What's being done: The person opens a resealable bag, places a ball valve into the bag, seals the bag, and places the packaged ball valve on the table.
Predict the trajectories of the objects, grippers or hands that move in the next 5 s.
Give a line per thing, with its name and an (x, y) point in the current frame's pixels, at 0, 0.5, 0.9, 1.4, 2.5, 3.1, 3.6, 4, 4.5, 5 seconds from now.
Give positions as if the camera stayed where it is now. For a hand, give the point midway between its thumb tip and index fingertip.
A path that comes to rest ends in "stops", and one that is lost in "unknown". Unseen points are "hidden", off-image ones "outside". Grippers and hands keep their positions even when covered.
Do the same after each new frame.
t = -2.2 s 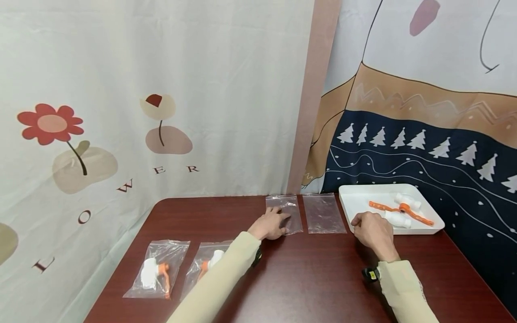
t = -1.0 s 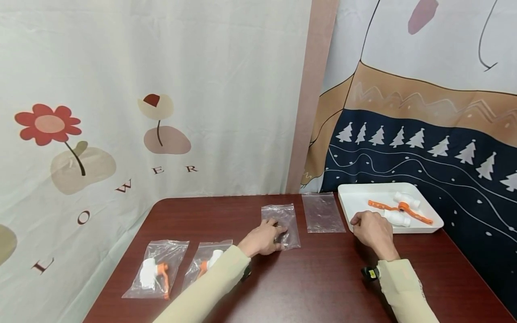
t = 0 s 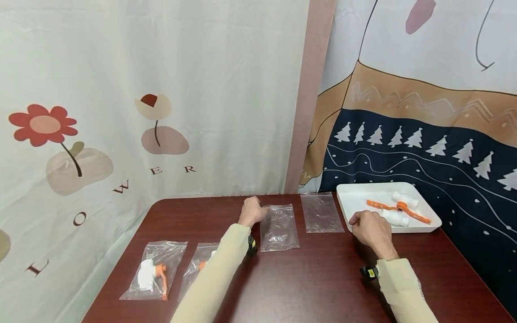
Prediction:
clear resealable plastic bag: (279, 228) (279, 228) (279, 228) (280, 227) (282, 229) (284, 230) (284, 229) (286, 230) (287, 235) (289, 244)
left hand: (259, 209) (259, 213) (259, 213) (257, 211) (261, 209) (262, 207) (263, 206) (266, 208) (270, 214) (272, 222)
right hand: (348, 227) (348, 227) (348, 227) (348, 227) (348, 227) (348, 227) (347, 227) (345, 226) (334, 220) (314, 216)

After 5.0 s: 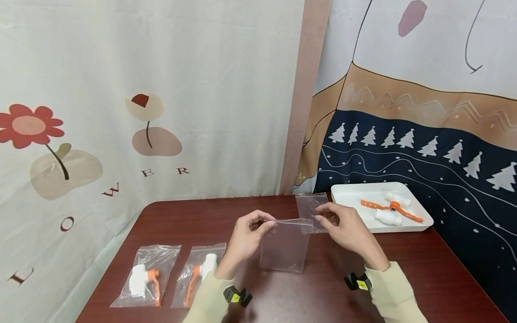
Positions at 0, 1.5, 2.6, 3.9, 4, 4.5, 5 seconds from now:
clear resealable plastic bag: (285, 246) (282, 262) (290, 254) stops
left hand: (268, 224) (275, 231) (281, 239) stops
right hand: (310, 217) (283, 243) (284, 239) (280, 241) stops

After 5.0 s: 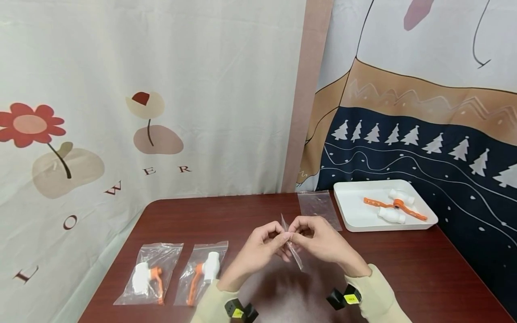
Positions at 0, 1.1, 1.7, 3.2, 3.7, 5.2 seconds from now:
clear resealable plastic bag: (292, 251) (290, 253) (290, 255) (285, 261) (286, 261) (285, 256)
left hand: (283, 239) (284, 243) (284, 247) (254, 248) (260, 246) (272, 230)
right hand: (281, 238) (281, 245) (283, 245) (303, 247) (298, 244) (289, 238)

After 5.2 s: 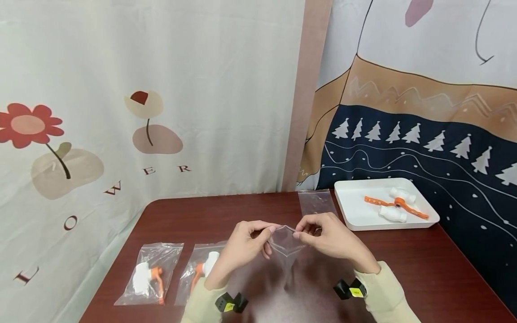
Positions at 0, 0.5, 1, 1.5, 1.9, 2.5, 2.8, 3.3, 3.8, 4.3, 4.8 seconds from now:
clear resealable plastic bag: (285, 256) (278, 249) stops
white ball valve with orange handle: (391, 212) (391, 212) (391, 212) (391, 212) (385, 208) (378, 204) (378, 204) (379, 204) (381, 205) (380, 207) (370, 204)
left hand: (272, 229) (264, 225) stops
right hand: (289, 237) (293, 229) (308, 217) (335, 209) (350, 207) (369, 208) (375, 209) (379, 209) (379, 209) (372, 205) (360, 200)

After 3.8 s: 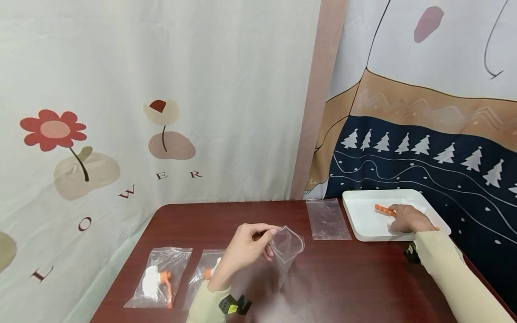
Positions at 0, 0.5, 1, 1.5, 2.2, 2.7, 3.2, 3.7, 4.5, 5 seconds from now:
white ball valve with orange handle: (391, 215) (389, 217) (380, 214) (370, 208) (347, 210) (330, 212) (318, 214) (306, 223) (293, 237) (290, 241)
right hand: (388, 220) (381, 216) (369, 210) (358, 206) (338, 203) (324, 205) (312, 208) (300, 220) (284, 234) (281, 239)

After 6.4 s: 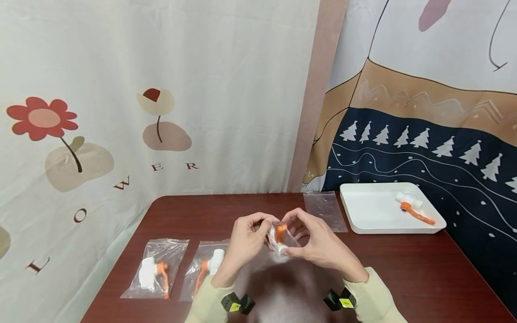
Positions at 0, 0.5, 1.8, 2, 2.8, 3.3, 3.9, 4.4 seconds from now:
clear resealable plastic bag: (279, 246) (281, 247) (294, 255) (294, 254) (291, 248) (287, 245) stops
white ball valve with orange handle: (281, 245) (283, 251) (296, 264) (296, 262) (286, 253) (280, 250) (281, 248) (285, 248)
left hand: (269, 223) (269, 222) (275, 232) (273, 236) (268, 236) (266, 231) (264, 228) (263, 227)
right hand: (276, 239) (282, 234) (292, 244) (295, 243) (304, 235) (300, 234) (301, 228) (300, 228)

